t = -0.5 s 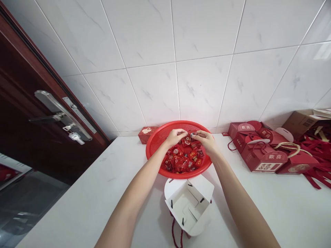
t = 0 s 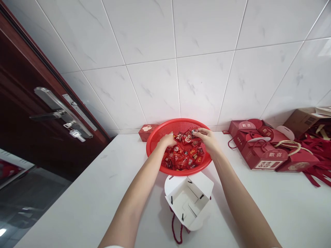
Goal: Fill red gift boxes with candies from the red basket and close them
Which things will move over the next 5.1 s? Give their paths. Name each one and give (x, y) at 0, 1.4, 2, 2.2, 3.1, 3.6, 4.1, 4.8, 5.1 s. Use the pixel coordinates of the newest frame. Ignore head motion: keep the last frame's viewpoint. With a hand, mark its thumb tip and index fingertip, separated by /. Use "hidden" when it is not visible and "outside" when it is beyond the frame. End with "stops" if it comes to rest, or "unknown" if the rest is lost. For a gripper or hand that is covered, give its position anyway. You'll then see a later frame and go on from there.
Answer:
left hand: (176, 145)/(175, 144) (178, 155)/(177, 154) (178, 155)/(179, 154) (179, 150)/(181, 150) (184, 132)/(184, 131) (185, 131)/(185, 131) (181, 161)/(185, 153) (177, 138)/(180, 139) (177, 132)/(180, 132)
right hand: (192, 132)/(195, 133) (196, 128)/(197, 130) (196, 128)/(197, 129) (196, 128)/(197, 129) (195, 130)/(198, 130) (197, 130)/(200, 129) stops

